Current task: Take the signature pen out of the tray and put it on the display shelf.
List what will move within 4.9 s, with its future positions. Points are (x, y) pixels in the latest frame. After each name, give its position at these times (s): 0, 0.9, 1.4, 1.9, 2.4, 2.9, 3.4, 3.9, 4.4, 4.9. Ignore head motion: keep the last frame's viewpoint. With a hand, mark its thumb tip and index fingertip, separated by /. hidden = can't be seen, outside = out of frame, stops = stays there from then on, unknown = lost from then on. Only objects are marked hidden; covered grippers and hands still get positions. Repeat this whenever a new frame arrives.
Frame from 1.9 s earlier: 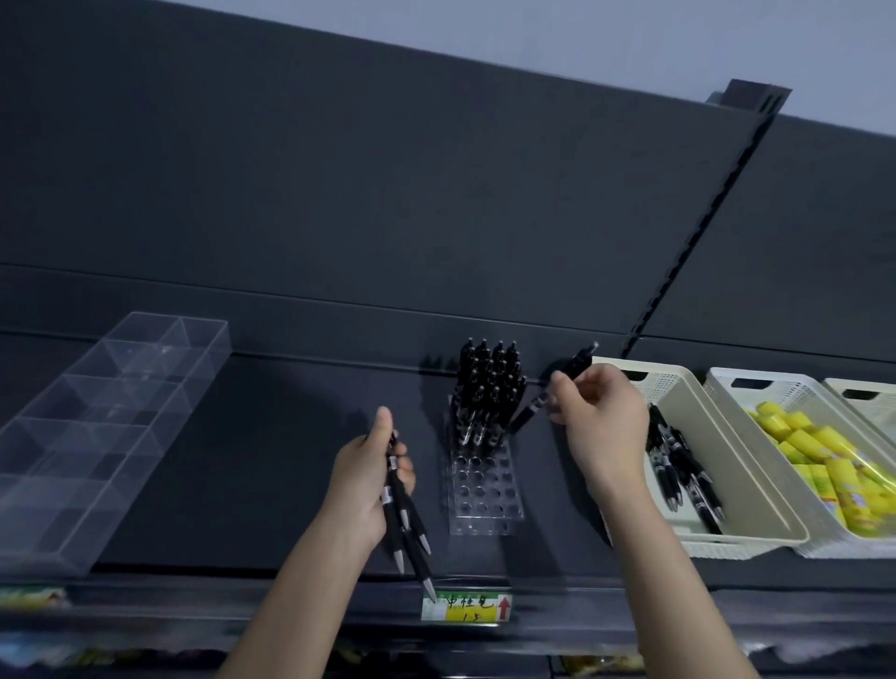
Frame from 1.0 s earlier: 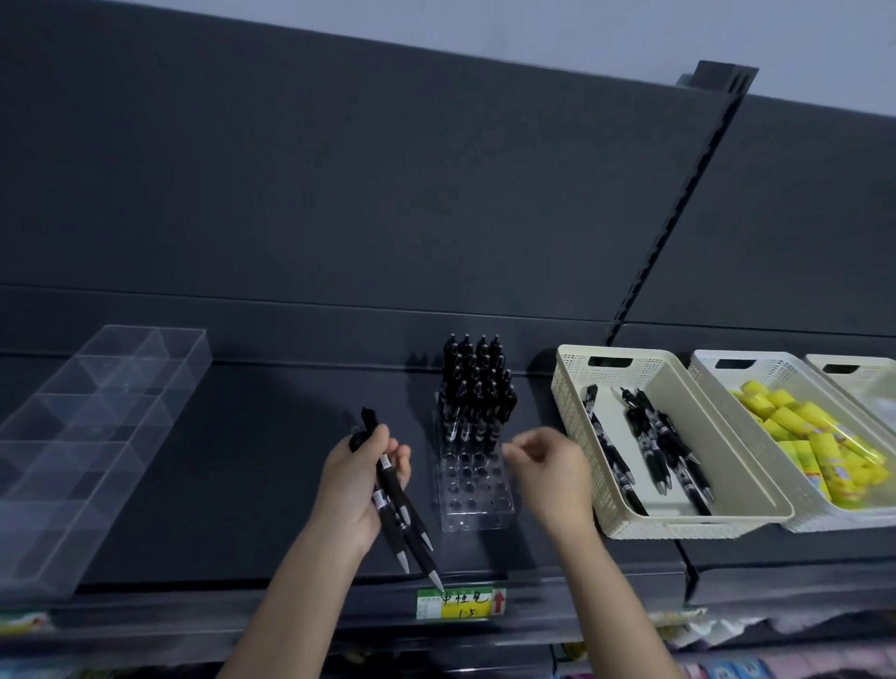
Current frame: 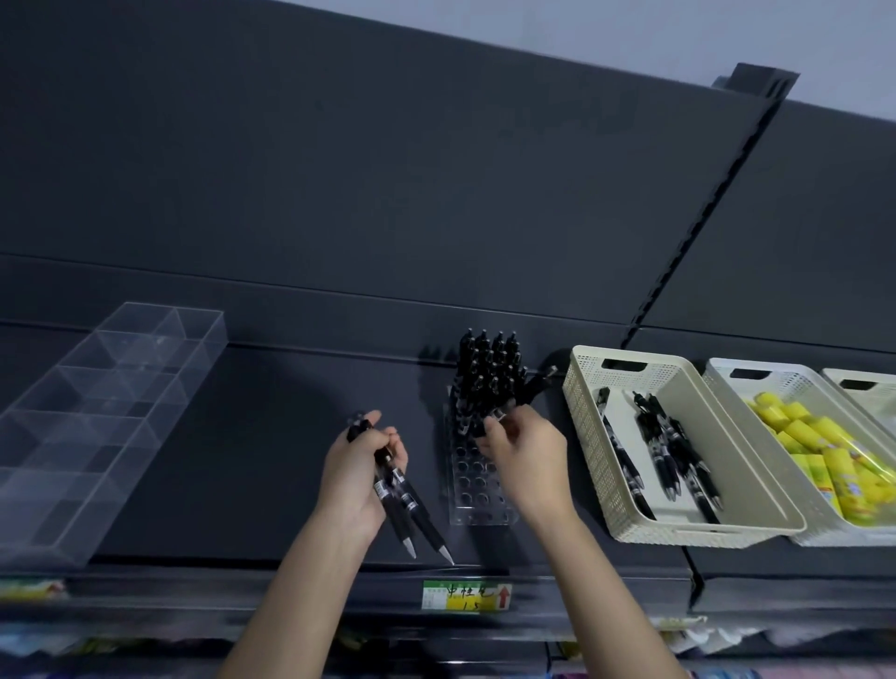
black signature pen: (515, 400) (479, 419) hidden hidden hidden hidden hidden hidden hidden hidden
black signature pen: hidden (393, 473) (416, 475) (525, 423) (495, 424) hidden hidden hidden hidden hidden
black signature pen: (413, 507) (402, 505) (423, 517) (408, 506) (415, 466) (432, 459) (539, 407) (504, 418) hidden hidden
black signature pen: (385, 494) (376, 494) (399, 495) (389, 489) (389, 483) (409, 482) (398, 468) (402, 431) (439, 456) (559, 420)
left hand: (393, 434)/(387, 412) (392, 423)/(385, 418) (423, 411)/(419, 397) (407, 419)/(410, 410) (413, 400)/(409, 383) (429, 399)/(434, 385) (412, 374)/(422, 396) (406, 386)/(424, 390) (443, 407)/(447, 394) (469, 462)/(449, 428)
right hand: (490, 416)/(494, 432) (468, 432)/(481, 452) (422, 490)/(426, 492) (507, 434)/(505, 430) (477, 438)/(487, 448) (438, 481)/(444, 486) (525, 415)/(531, 426) (503, 421)/(511, 438) (492, 449)/(492, 441) (548, 429)/(553, 431)

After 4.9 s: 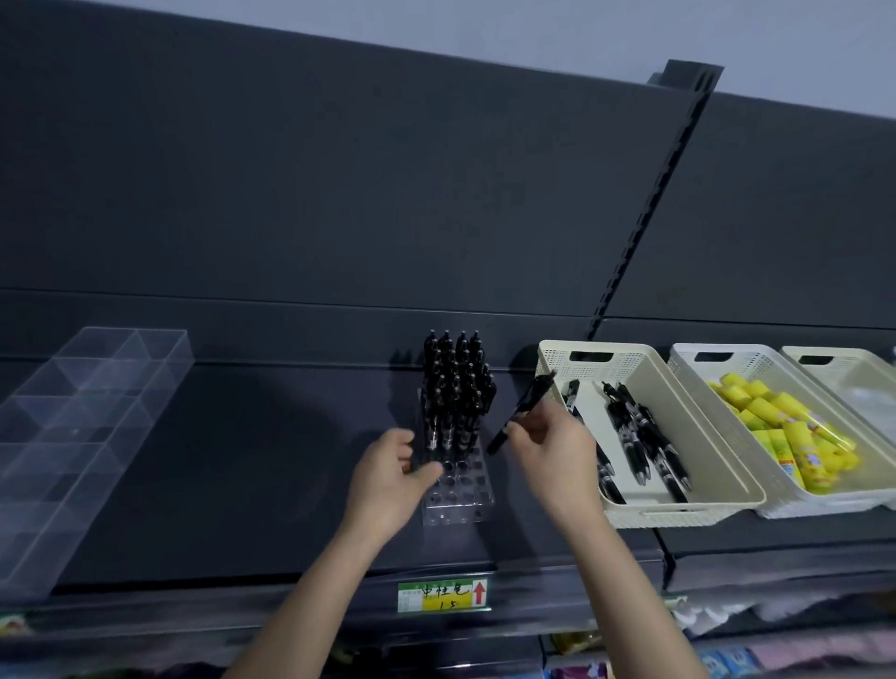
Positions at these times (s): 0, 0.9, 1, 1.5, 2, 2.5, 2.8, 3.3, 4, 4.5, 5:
black signature pen: (521, 413) (480, 426) (481, 426) hidden hidden hidden hidden hidden hidden hidden hidden
bunch of black signature pens: (599, 448) (599, 448) (599, 448) (599, 448) (599, 448) (590, 428) (599, 435) (612, 410) (598, 393) (631, 390) (575, 388)
black signature pen: hidden hidden hidden hidden hidden hidden hidden hidden (606, 423) (669, 393) (645, 395)
left hand: (438, 462)/(417, 430) (449, 490)/(426, 438) (448, 492)/(433, 442) (509, 432)/(506, 419) (655, 440)/(627, 411) (610, 444)/(579, 409) (620, 450)/(576, 419) (615, 401)/(607, 392) (609, 375)/(600, 373) (644, 376)/(631, 370) (599, 372)/(571, 372)
right hand: (511, 423)/(516, 425) (486, 431)/(487, 438) (485, 433)/(488, 438) (580, 419)/(572, 411) (692, 411)/(682, 411) (691, 425)/(672, 396) (692, 430)/(669, 401) (692, 428)/(669, 403) (608, 428)/(612, 438) (642, 394)/(661, 404) (629, 382)/(625, 397)

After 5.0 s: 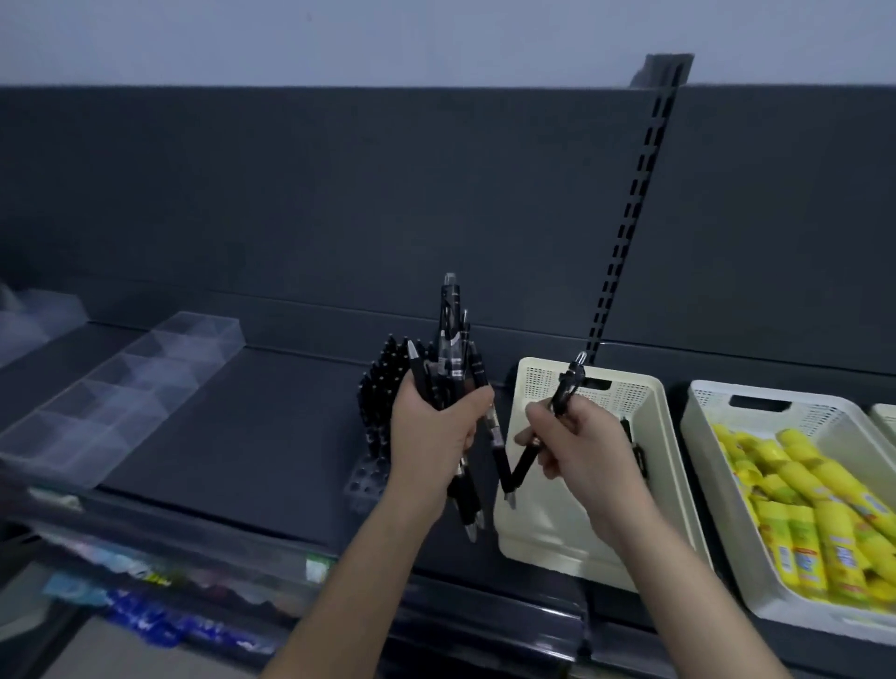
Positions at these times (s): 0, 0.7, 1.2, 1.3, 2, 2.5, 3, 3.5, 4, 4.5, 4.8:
bunch of black signature pens: (452, 399) (271, 392) (272, 393) (279, 394) (280, 403) (284, 396) (273, 413) (272, 427) (268, 432) (281, 442) (287, 447)
black signature pen: (547, 420) (426, 425) (413, 433) (413, 433) (371, 422) hidden hidden hidden hidden hidden hidden
black signature pen: (491, 423) (299, 412) (299, 413) (305, 414) (305, 421) (314, 413) (398, 414) (382, 436) (384, 445) hidden hidden
black signature pen: hidden hidden hidden hidden hidden hidden hidden hidden hidden (330, 384) (377, 398)
left hand: (486, 387)/(463, 383) (297, 387)/(287, 386) (298, 390)/(288, 385) (305, 390)/(292, 384) (305, 396)/(292, 392) (316, 394)/(300, 384) (305, 394)/(291, 399) (301, 409)/(284, 412) (298, 420)/(285, 422) (317, 442)/(320, 439) (312, 431)/(308, 427)
right hand: (530, 404)/(526, 419) (422, 422)/(425, 437) (404, 444)/(412, 456) (403, 442)/(412, 455) (362, 434)/(370, 450) (308, 449)/(314, 458) (386, 429)/(380, 434) (378, 438)/(387, 457) (377, 449)/(386, 459) (323, 404)/(340, 437) (403, 375)/(390, 399)

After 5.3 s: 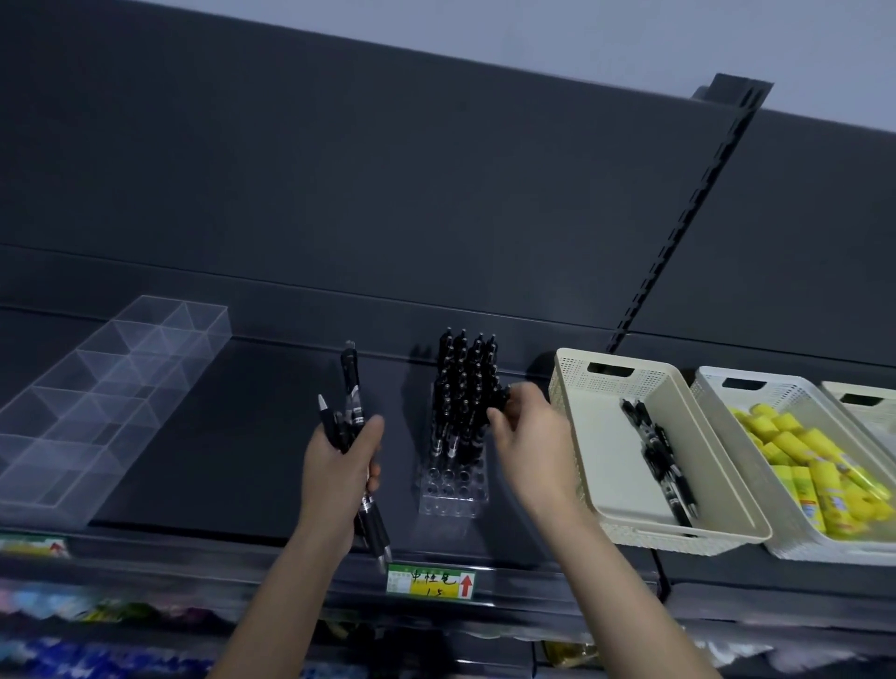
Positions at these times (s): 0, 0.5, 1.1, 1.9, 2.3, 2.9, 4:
bunch of black signature pens: (356, 452) (366, 455) (377, 474) (358, 483) (392, 500) (351, 504) (382, 485)
black signature pen: (490, 413) (477, 426) hidden hidden hidden hidden hidden
black signature pen: hidden (369, 392) (508, 400) (490, 436) hidden hidden hidden
black signature pen: hidden (387, 399) (403, 395) (392, 407) (456, 431) (456, 439) hidden
left hand: (378, 419)/(369, 436) (390, 430)/(382, 435) (417, 443)/(407, 431) (391, 445)/(388, 445) (442, 476)/(438, 473) (360, 434)/(350, 453) (362, 401)/(390, 437)
right hand: (494, 403)/(502, 404) (473, 421)/(482, 426) (509, 397)/(510, 407) (491, 444)/(494, 451) (448, 438)/(458, 456) (449, 438)/(465, 464) (403, 514)/(409, 519)

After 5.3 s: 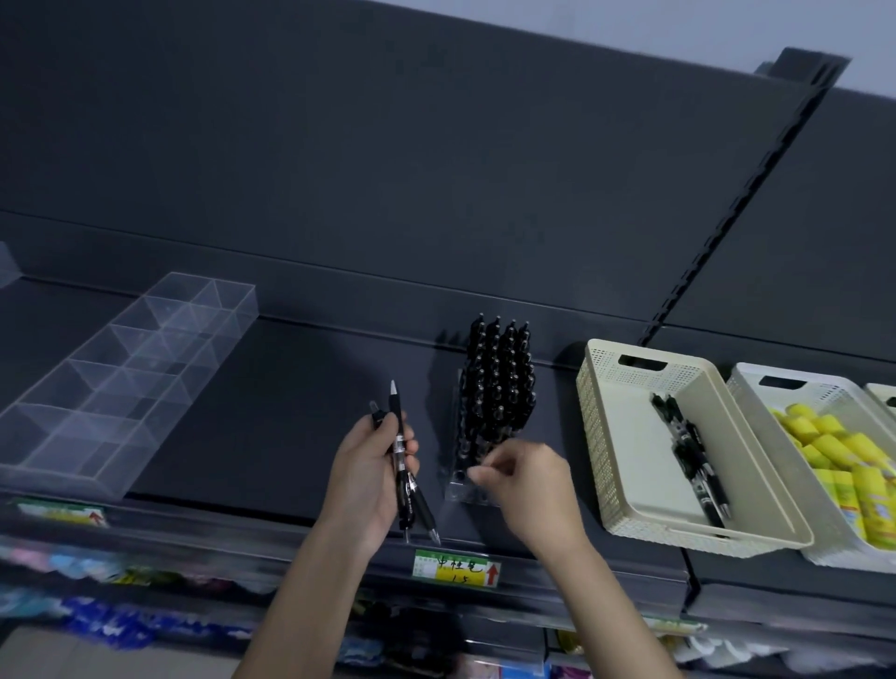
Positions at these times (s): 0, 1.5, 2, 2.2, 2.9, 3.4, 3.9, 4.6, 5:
black signature pen: hidden (531, 416) (509, 430) (509, 433) hidden hidden hidden hidden hidden
black signature pen: hidden (429, 417) (451, 420) (462, 419) (557, 428) (520, 444) (523, 437) hidden hidden
left hand: (396, 418)/(409, 416) (433, 403)/(435, 392) (458, 410)/(454, 393) (470, 416)/(467, 400) (482, 467)/(447, 413) (479, 482)/(466, 426) (470, 476)/(448, 443) (657, 478)/(662, 459) (713, 448)/(680, 419)
right hand: (468, 465)/(480, 475) (531, 413)/(548, 419) (504, 437)/(514, 436) (510, 436)/(524, 442) (545, 434)/(557, 446) (517, 455)/(517, 452) (538, 468)/(538, 451) (724, 462)/(711, 450) (764, 450)/(745, 444)

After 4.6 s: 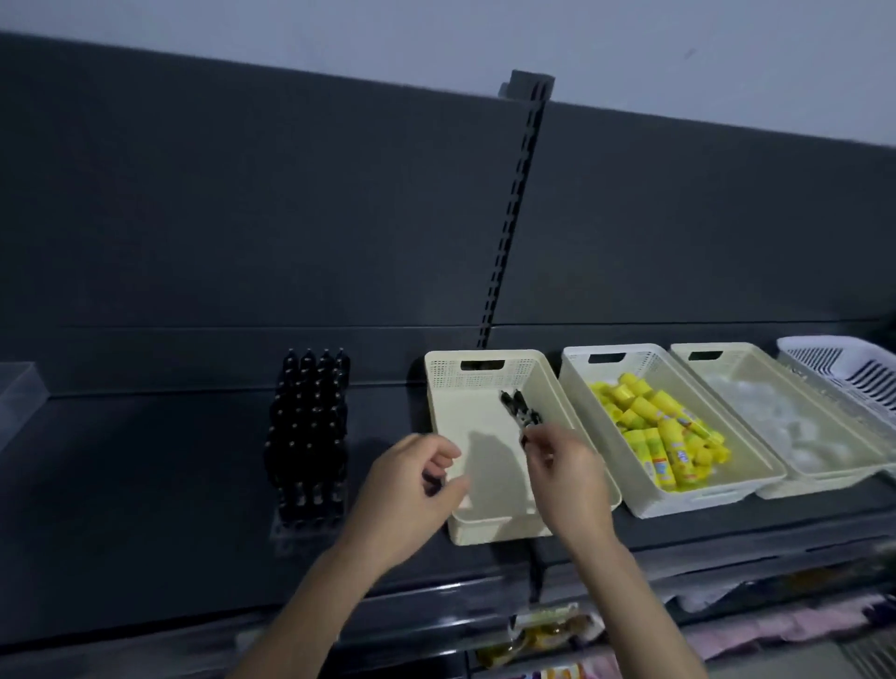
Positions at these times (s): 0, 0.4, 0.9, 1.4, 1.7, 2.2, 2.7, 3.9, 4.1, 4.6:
small bunch of black signature pens: (525, 417) (525, 417) (527, 449) (515, 437) (514, 421) (524, 412) (423, 425) (171, 486) (172, 490) (216, 501)
black signature pen: hidden hidden hidden hidden (521, 409) (557, 381) (477, 435) (284, 480) (287, 490) hidden
left hand: (466, 480)/(465, 460) (541, 433)/(516, 411) (543, 435)/(519, 419) (521, 409)/(517, 409) (532, 386)/(534, 390) (537, 359)/(537, 382) (450, 420)/(440, 442) (185, 490)/(175, 527) (174, 512)/(174, 536) (213, 519)/(221, 536)
right hand: (535, 446)/(525, 437) (582, 424)/(567, 422) (577, 430)/(571, 426) (580, 424)/(566, 417) (577, 412)/(567, 417) (562, 359)/(577, 369) (496, 391)/(509, 405) (281, 476)/(281, 481) (285, 488)/(290, 507) (229, 497)/(229, 495)

